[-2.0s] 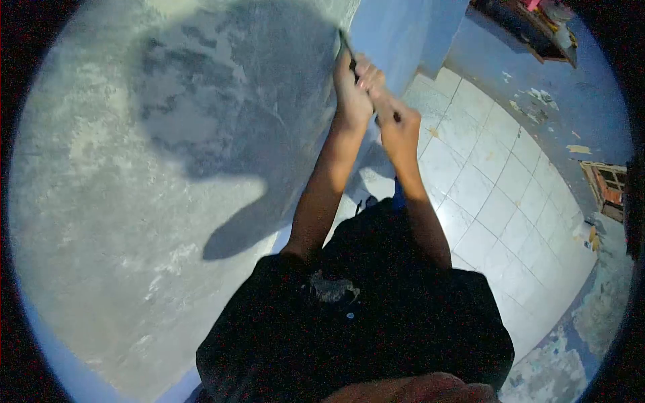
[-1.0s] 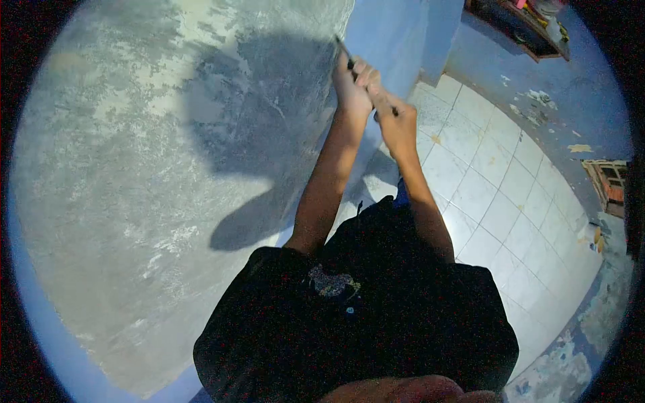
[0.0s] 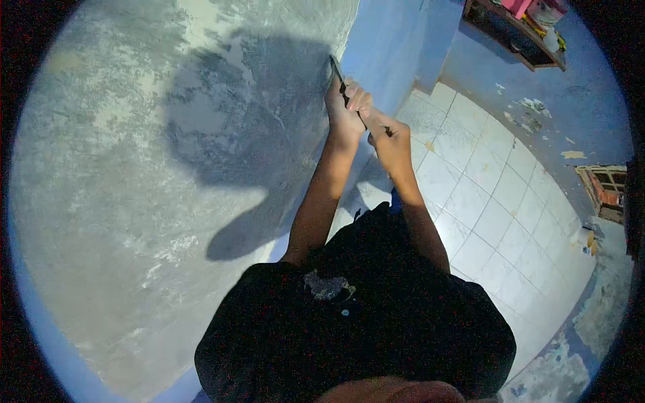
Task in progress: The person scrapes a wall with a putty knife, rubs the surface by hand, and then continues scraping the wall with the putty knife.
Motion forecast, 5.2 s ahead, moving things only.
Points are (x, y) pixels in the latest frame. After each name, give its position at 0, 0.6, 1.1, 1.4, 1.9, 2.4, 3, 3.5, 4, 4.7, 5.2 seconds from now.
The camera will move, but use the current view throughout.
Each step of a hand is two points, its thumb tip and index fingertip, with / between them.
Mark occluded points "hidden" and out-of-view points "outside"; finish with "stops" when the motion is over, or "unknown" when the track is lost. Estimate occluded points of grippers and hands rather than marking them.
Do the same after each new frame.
putty knife with black handle: (350, 102) (350, 104) (356, 89) (358, 89) (337, 141) (320, 179) (463, 99) (396, 187) (226, 323) (151, 368) (152, 398)
left hand: (333, 66)/(345, 84) (331, 69)/(345, 86) (336, 64)/(350, 80) (336, 62)/(354, 75) (313, 109)/(332, 106) (281, 158)/(298, 141) (419, 55)/(451, 47) (327, 203)/(364, 148) (172, 337)/(185, 300) (117, 368)/(120, 350) (125, 396)/(130, 391)
right hand: (370, 109)/(365, 111) (369, 115)/(368, 108) (368, 110)/(368, 105) (371, 105)/(367, 101) (344, 162)/(345, 140) (345, 196)/(344, 187) (463, 119)/(464, 124) (415, 194)/(417, 193) (261, 326)/(244, 307) (177, 375)/(161, 370) outside/(159, 400)

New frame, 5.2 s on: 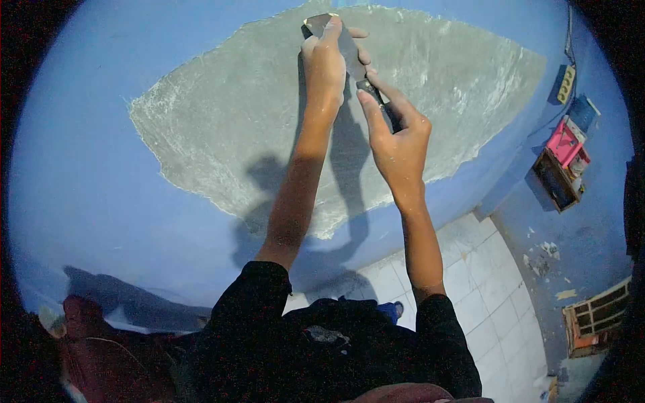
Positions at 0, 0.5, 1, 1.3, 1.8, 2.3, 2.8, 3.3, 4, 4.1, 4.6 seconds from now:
putty knife with black handle: (358, 73) (354, 64) (354, 62) (356, 62) (354, 59) (354, 67) (356, 72) (356, 64) (358, 60) (358, 59) (362, 52)
left hand: (334, 22)/(363, 39) (334, 20)/(357, 34) (334, 14)/(359, 33) (338, 18)/(361, 36) (341, 13)/(359, 33) (337, 13)/(357, 36) (334, 11)/(354, 31) (336, 6)/(357, 30) (337, 8)/(357, 31) (337, 4)/(357, 27) (341, 4)/(360, 25)
right hand: (366, 102)/(372, 83) (358, 89)/(366, 75) (361, 91)/(368, 78) (360, 91)/(368, 79) (363, 84)/(368, 71) (363, 84)/(368, 73) (363, 90)/(369, 77) (364, 86)/(369, 75) (366, 88)/(370, 79) (366, 83)/(370, 74) (368, 78)/(375, 67)

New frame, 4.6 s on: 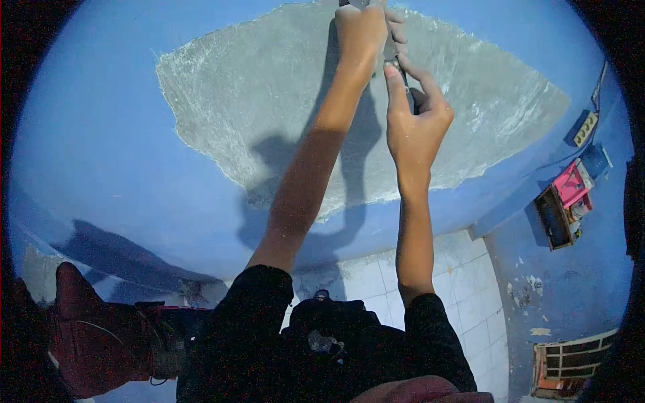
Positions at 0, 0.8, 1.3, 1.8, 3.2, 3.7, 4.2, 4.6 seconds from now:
putty knife with black handle: (390, 52) (417, 252) (408, 348) (393, 292) (399, 304) (402, 305) (401, 346) (441, 335)
left hand: (380, 4)/(394, 27) (419, 62)/(413, 17) outside (433, 27)/outside outside outside (400, 105)/(399, 78) (442, 210)/(451, 189)
right hand: (391, 78)/(399, 69) (415, 258)/(418, 258) (386, 349)/(393, 349) (389, 299)/(391, 303) (393, 311)/(393, 311) (398, 309)/(400, 305) (396, 347)/(395, 348) (435, 335)/(430, 338)

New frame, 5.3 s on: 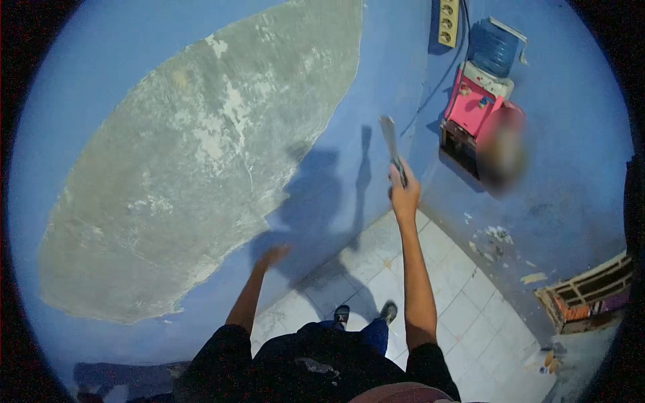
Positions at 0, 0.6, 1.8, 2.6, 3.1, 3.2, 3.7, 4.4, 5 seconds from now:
putty knife with black handle: (394, 153) (375, 39) (384, 30) (386, 25) (385, 22) (385, 26) (384, 22) (379, 20) (387, 185)
left hand: (288, 250)/(290, 243) (365, 11)/(371, 24) outside/(375, 6) outside/(374, 2) outside/(377, 2) outside/(377, 9) outside/(368, 8) outside/(370, 6) (345, 249)/(338, 252)
right hand: (394, 168)/(397, 159) (382, 52)/(382, 44) (390, 39)/(386, 33) (393, 31)/(390, 23) (391, 27)/(388, 21) (393, 33)/(389, 26) (393, 30)/(391, 24) (389, 28)/(387, 22) (393, 198)/(394, 192)

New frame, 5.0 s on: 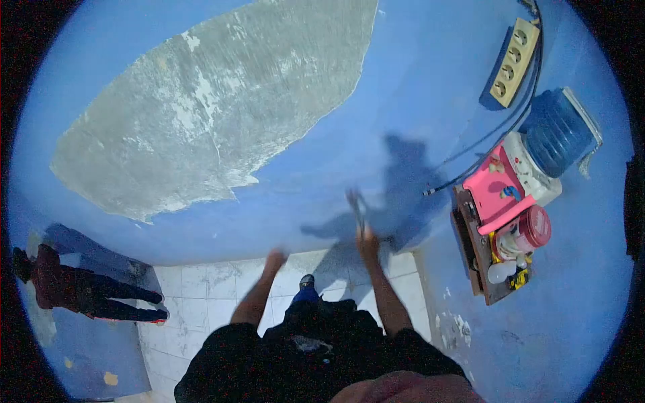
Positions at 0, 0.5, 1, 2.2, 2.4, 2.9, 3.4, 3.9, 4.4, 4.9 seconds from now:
putty knife with black handle: (360, 220) (336, 249) (314, 275) (275, 391) (268, 368) (249, 273) (235, 199) (242, 192) (237, 195) (235, 197)
left hand: (290, 253)/(284, 252) (271, 316)/(271, 317) (239, 248)/(246, 247) (195, 326)/(200, 328) (188, 341)/(190, 345) (197, 264)/(198, 270) (243, 181)/(251, 191) (251, 177)/(244, 184) (248, 177)/(241, 185) (246, 176)/(240, 186)
right hand: (358, 236)/(364, 230) (378, 347)/(377, 352) (310, 284)/(309, 287) (266, 387)/(273, 391) (270, 401)/outside (251, 270)/(249, 271) (224, 208)/(230, 203) (231, 204)/(236, 201) (227, 207)/(231, 204) (226, 209)/(230, 206)

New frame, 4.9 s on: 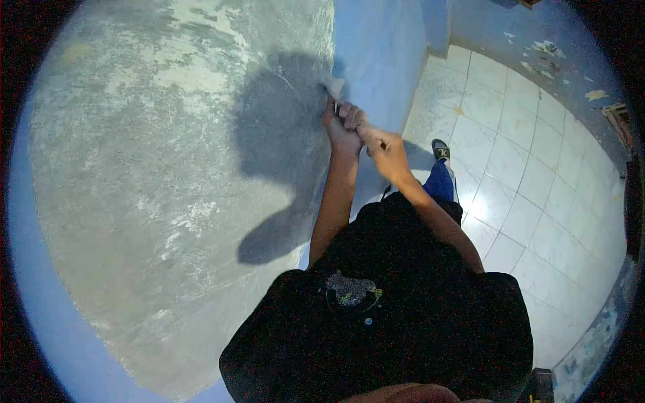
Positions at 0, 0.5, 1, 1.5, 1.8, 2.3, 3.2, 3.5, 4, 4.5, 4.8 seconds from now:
putty knife with black handle: (351, 117) (352, 105) (354, 110) (352, 109) (355, 107) (351, 107) (357, 99) (357, 109) stops
left hand: (326, 95)/(337, 104) (329, 89)/(339, 89) (339, 95)/(344, 94) (336, 82)/(344, 87) (332, 90)/(340, 90) (334, 91)/(338, 98) (339, 85)/(349, 93) (330, 90)/(343, 91) (326, 83)/(338, 93) (328, 85)/(340, 96) (328, 89)/(340, 96)
right hand: (366, 131)/(361, 128) (366, 122)/(360, 120) stops

